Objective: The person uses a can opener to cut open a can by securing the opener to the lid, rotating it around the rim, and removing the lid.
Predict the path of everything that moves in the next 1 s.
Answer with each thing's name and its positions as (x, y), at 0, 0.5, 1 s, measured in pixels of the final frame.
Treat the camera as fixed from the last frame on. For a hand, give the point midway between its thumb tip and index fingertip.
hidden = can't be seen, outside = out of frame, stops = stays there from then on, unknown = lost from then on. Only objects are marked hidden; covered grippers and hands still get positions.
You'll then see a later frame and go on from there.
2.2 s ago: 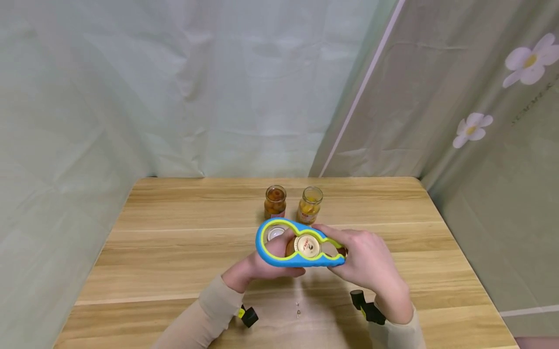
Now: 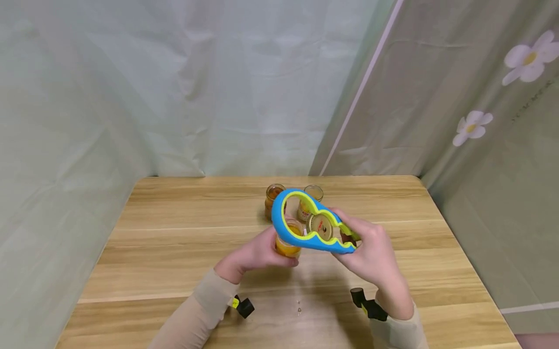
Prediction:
blue and green jar opener: (313, 223) (319, 216) (323, 213)
glass jar of orange fruit: (289, 240) (274, 229) (251, 213)
gold jar lid with white underside: (321, 228) (326, 222) (330, 218)
left hand: (292, 248) (277, 233) (255, 217)

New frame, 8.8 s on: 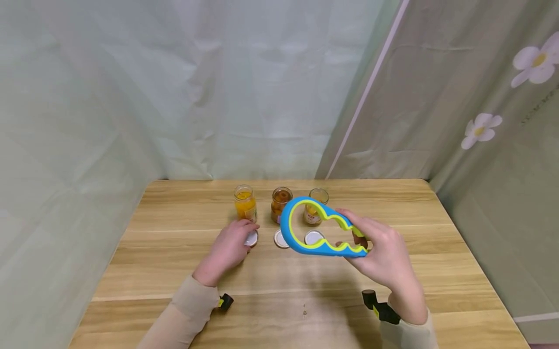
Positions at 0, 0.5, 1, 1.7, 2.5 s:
blue and green jar opener: (321, 229) (319, 227) (323, 224) (361, 204) (396, 217)
left hand: (244, 238) (245, 240) (250, 238) (255, 232) (251, 225)
right hand: (329, 230) (325, 231) (330, 227) (356, 218) (389, 230)

